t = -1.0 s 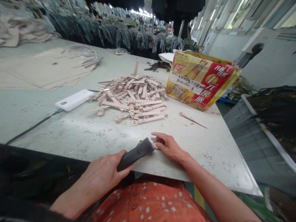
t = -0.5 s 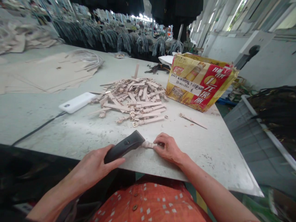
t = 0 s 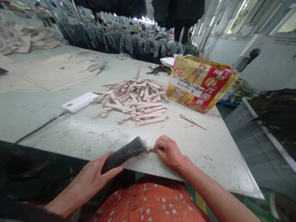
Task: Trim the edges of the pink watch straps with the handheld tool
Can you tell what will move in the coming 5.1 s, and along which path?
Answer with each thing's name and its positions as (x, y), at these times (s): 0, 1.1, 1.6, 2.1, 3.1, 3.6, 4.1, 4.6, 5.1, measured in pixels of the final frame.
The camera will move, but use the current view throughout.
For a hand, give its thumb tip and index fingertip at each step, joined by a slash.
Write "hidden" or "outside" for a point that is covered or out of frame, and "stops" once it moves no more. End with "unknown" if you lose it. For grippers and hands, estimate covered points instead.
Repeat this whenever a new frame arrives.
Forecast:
black handheld electric trimmer: (125, 154) hidden (135, 154) (133, 155) (130, 158) (126, 156) (123, 154) (120, 153) (123, 155)
pink buckled strap: (152, 149) (162, 150) (157, 150) (153, 150) (153, 152) (160, 151) (186, 117) (187, 124) (187, 124)
pink buckled strap: (150, 121) (150, 121) (150, 121) (150, 121) (150, 121) (150, 121) (150, 121) (142, 125) (146, 142)
right hand: (157, 149)/(155, 152) (158, 156)/(151, 139) (158, 155)/(150, 136) (157, 155)/(152, 134) (157, 159)/(151, 153) (156, 158)/(152, 156) (186, 120)/(186, 118) (145, 129)/(144, 130) (147, 148)/(144, 147)

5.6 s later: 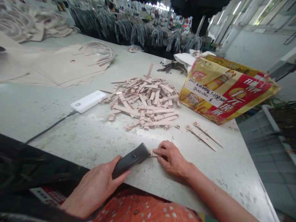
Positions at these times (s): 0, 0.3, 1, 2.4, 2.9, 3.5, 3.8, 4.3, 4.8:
black handheld electric trimmer: (132, 159) (131, 159) (129, 163) (135, 155) (132, 155) (141, 165) (147, 160) (132, 154) (147, 153)
pink buckled strap: (154, 154) (153, 152) (151, 150) (155, 150) (158, 153) (161, 156) (166, 156) (160, 154) (165, 151)
left hand: (125, 170)/(123, 169) (124, 169)/(122, 167) (124, 172)/(121, 173) (130, 165)/(125, 166) (127, 164)/(122, 165) (134, 174)/(131, 175) (140, 168)/(137, 166) (127, 164)/(121, 162) (138, 161)/(135, 159)
right hand: (159, 158)/(152, 156) (152, 157)/(152, 156) (153, 150)/(153, 154) (155, 153)/(152, 150) (162, 158)/(156, 155) (161, 161)/(153, 152) (163, 162)/(152, 141) (164, 159)/(153, 145) (164, 157)/(155, 142)

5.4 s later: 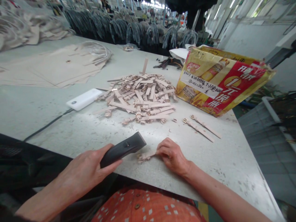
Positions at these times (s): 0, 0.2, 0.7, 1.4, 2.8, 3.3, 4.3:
black handheld electric trimmer: (123, 149) (124, 159) (141, 156) (138, 156) (132, 154) (123, 157) (129, 164)
pink buckled strap: (151, 154) (152, 154) (161, 150) (159, 149) (161, 144) (176, 138) (202, 126)
pink buckled strap: (155, 117) (155, 117) (155, 117) (155, 117) (155, 117) (155, 117) (157, 155)
left hand: (119, 158)/(114, 159) (119, 168)/(114, 169) (134, 166)/(130, 167) (131, 166)/(126, 168) (128, 163)/(126, 160) (118, 168)/(117, 165) (122, 177)/(120, 173)
right hand: (159, 152)/(154, 157) (156, 155)/(154, 160) (159, 154)/(153, 143) (161, 155)/(151, 145) (163, 147)/(163, 147) (178, 118)/(175, 114) (159, 160)/(155, 152)

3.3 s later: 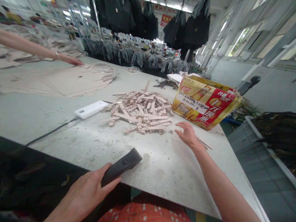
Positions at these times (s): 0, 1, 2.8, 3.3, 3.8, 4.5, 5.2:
black handheld electric trimmer: (122, 166) (127, 174) (149, 162) (136, 160) (152, 157) (147, 159) (146, 160)
pink buckled strap: (173, 147) (195, 138) stops
pink buckled strap: (154, 128) (155, 164) (167, 161) (161, 162) (169, 161) (167, 160) (166, 159)
left hand: (117, 176)/(114, 176) (120, 186)/(117, 184) (141, 170)/(138, 169) (133, 166)/(126, 167) (145, 163)/(142, 163) (141, 166)/(137, 166) (140, 168)/(134, 170)
right hand: (174, 130)/(172, 127) (156, 171)/(153, 162) (162, 167)/(158, 165) (162, 168)/(159, 165) (163, 166)/(158, 163) (161, 166)/(158, 164) (161, 164)/(157, 164)

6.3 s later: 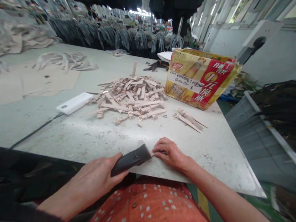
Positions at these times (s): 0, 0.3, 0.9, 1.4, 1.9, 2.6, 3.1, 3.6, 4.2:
black handheld electric trimmer: (131, 160) (134, 154) (129, 157) (129, 156) (132, 156) (132, 154) (128, 154) (132, 148) (118, 156)
pink buckled strap: (154, 154) (155, 151) (160, 149) (157, 153) (156, 152) (156, 150) (156, 149) (153, 147) (184, 112)
left hand: (126, 169)/(121, 172) (129, 164)/(125, 165) (124, 167)/(121, 169) (124, 166)/(121, 168) (127, 165)/(122, 168) (127, 163)/(123, 165) (125, 163)/(120, 164) (127, 157)/(124, 156) (114, 165)/(113, 165)
right hand: (152, 154)/(151, 155) (151, 154)/(149, 155) (150, 151)/(150, 155) (149, 149)/(151, 153) (151, 146)/(150, 149) (158, 154)/(148, 143) (158, 153)/(150, 139) (155, 152)/(148, 147) (179, 114)/(176, 110)

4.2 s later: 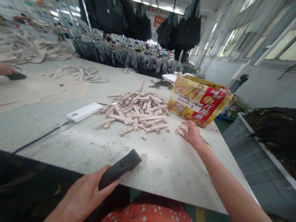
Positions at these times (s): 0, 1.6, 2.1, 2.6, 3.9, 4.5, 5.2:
black handheld electric trimmer: (120, 169) (127, 170) (150, 159) (150, 161) (125, 165) (129, 162) (130, 162)
pink buckled strap: (156, 128) (156, 128) (155, 129) (155, 135) (150, 156) stops
left hand: (116, 179)/(113, 180) (122, 180)/(121, 178) (144, 170)/(144, 165) (143, 172)/(145, 164) (122, 177)/(118, 172) (124, 170)/(121, 173) (123, 172)/(122, 169)
right hand: (180, 129)/(177, 126) (165, 123)/(163, 122) (156, 130)/(160, 130) (158, 131)/(163, 131) (146, 160)/(145, 159) (146, 162)/(143, 161) (150, 162)/(147, 163)

